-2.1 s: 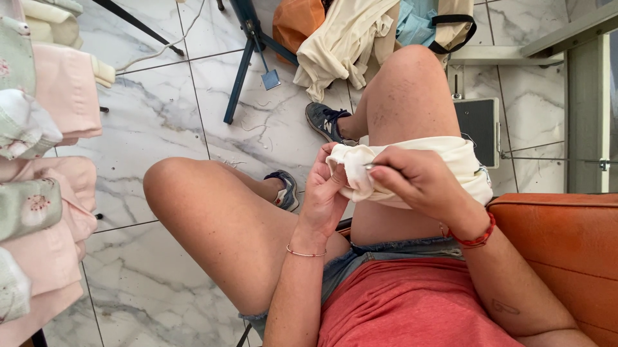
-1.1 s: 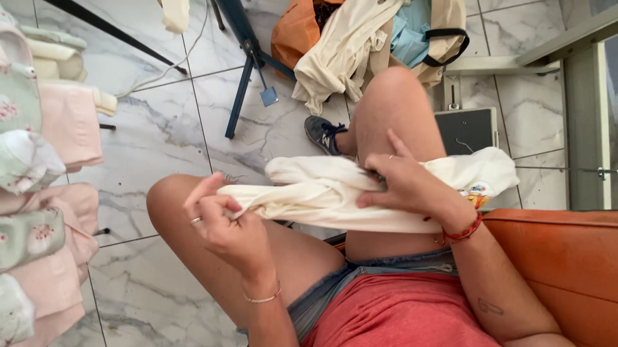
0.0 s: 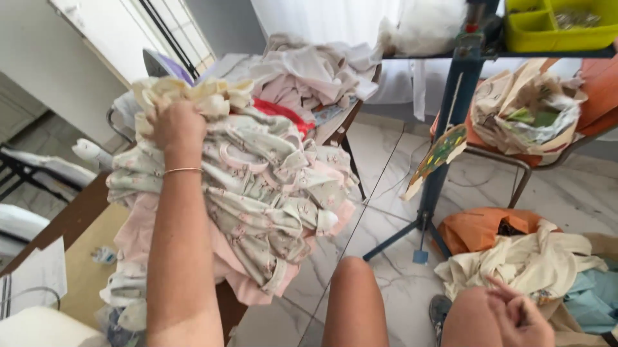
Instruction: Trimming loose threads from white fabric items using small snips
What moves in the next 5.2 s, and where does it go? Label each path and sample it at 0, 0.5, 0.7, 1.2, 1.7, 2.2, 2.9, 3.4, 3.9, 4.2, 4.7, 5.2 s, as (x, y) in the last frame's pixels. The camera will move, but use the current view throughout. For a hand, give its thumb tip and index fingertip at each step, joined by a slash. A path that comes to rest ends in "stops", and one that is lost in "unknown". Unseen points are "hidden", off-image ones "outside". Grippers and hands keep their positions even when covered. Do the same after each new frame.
cream baby garment with print and neck label: (193, 99) (263, 210) (316, 214) (351, 241) outside outside outside outside outside outside outside outside
small dark thread snips: hidden hidden hidden (382, 209) outside outside outside outside outside outside outside outside
left hand: (195, 111)/(194, 108) (439, 312)/(467, 317) (426, 227)/(431, 221) outside outside outside outside (399, 311)/(408, 318) (431, 299)/(432, 303) (444, 322)/(444, 322) outside outside
right hand: (495, 297)/(517, 324) (493, 266)/(509, 286) (439, 247)/(429, 259) (382, 186)/(365, 189) outside outside outside outside outside outside outside outside

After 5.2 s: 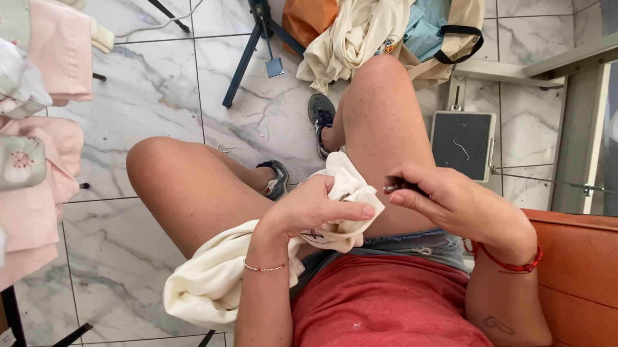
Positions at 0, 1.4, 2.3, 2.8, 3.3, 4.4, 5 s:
cream baby garment with print and neck label: (290, 236) (276, 233) (338, 209) (335, 177) (340, 212) (386, 170) (361, 177)
small dark thread snips: (404, 186) (390, 168) (509, 186) (456, 153) (468, 151) (483, 148) (446, 170)
left hand: (373, 213)/(352, 212) (338, 155)/(329, 155) (359, 222)/(381, 165) (318, 183)/(313, 125) (393, 249)/(373, 164) (348, 220)/(322, 132) (353, 175)/(294, 137)
right hand: (392, 202)/(387, 195) (361, 213)/(360, 144) (466, 161)/(480, 159) (424, 160)/(430, 155) (443, 155)/(451, 165) (442, 158)/(448, 154) (409, 177)/(409, 168)

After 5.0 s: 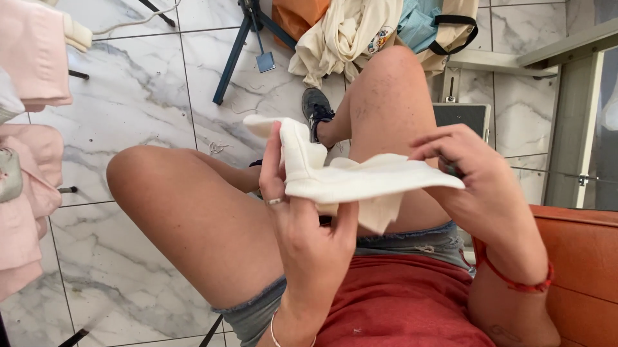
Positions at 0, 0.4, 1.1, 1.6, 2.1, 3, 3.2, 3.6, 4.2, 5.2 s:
cream baby garment with print and neck label: (362, 178) (356, 173) (343, 164) (350, 183) (342, 170) (348, 189) (313, 171) (283, 137) (339, 115) (296, 209)
small dark thread snips: (450, 169) (414, 157) (417, 157) (421, 161) (406, 141) (427, 165) (422, 134) (408, 52) outside (340, 195)
small piece of whitish tape: hidden hidden hidden (280, 159) outside outside stops
left hand: (354, 177)/(290, 139) (359, 185)/(353, 185) (362, 183)/(361, 177) (260, 174)/(264, 175) outside (280, 197)/(276, 195) (272, 181)/(253, 179) (218, 174)/(196, 148) (241, 204)/(223, 180) (337, 228)/(320, 219)
right hand: (412, 176)/(411, 167) (382, 166)/(374, 164) (379, 172)/(377, 171) (384, 177)/(392, 179) (383, 161)/(380, 152) (385, 195)/(399, 183) (354, 186)/(362, 161) (369, 75)/(376, 84) (447, 8)/(452, 7) (320, 223)/(312, 202)

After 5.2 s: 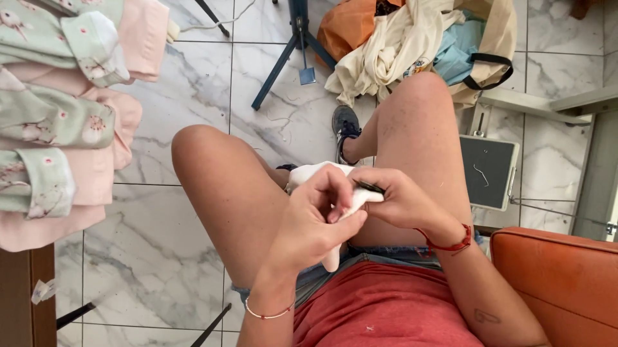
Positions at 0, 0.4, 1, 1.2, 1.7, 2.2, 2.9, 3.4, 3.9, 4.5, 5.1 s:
cream baby garment with print and neck label: (328, 193) (351, 179) (325, 169) (325, 169) (339, 174) (331, 169) (344, 160) (378, 108) (379, 90) (347, 86) (349, 131)
small dark thread snips: (369, 187) (399, 169) (395, 209) (390, 209) (413, 177) (383, 199) (399, 171) (419, 120) (434, 82) (386, 127) (396, 154)
left hand: (364, 214)/(351, 202) (347, 189)/(353, 191) (349, 179)/(350, 184) (351, 185)/(347, 184) (349, 192)/(347, 193) (354, 189)/(351, 190) (357, 179)/(355, 179) (370, 153)/(364, 153) (366, 141)/(364, 138) (354, 125)/(355, 125) (366, 162)/(368, 159)
right hand: (348, 210)/(342, 191) (367, 182)/(368, 175) (366, 174)/(361, 179) (365, 181)/(362, 177) (377, 172)/(377, 165) (363, 189)/(363, 176) (365, 168)/(362, 165) (411, 121)/(406, 114) (414, 74)/(410, 81) (373, 113)/(367, 105) (378, 150)/(378, 141)

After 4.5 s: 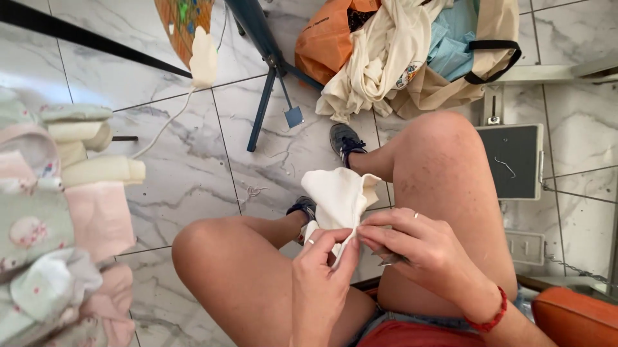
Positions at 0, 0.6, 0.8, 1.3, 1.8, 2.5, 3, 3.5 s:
cream baby garment with print and neck label: (338, 202) (351, 258) (349, 265) (295, 244) (284, 263) (302, 301) (335, 310) (340, 302)
small dark thread snips: (391, 258) (408, 277) (435, 277) outside outside (384, 308) (392, 310) (403, 326)
left hand: (354, 243)/(356, 238) (377, 297)/(378, 292) (365, 285)/(365, 283) (325, 238)/(330, 240) (283, 253)/(290, 246) (337, 338)/(343, 325) (335, 335)/(331, 323) (338, 344)/(335, 333)
right hand: (372, 239)/(364, 232) (387, 271)/(385, 264) (395, 264)/(391, 261) outside outside (358, 325)/(338, 294) (365, 326)/(370, 324) (366, 328)/(357, 321)

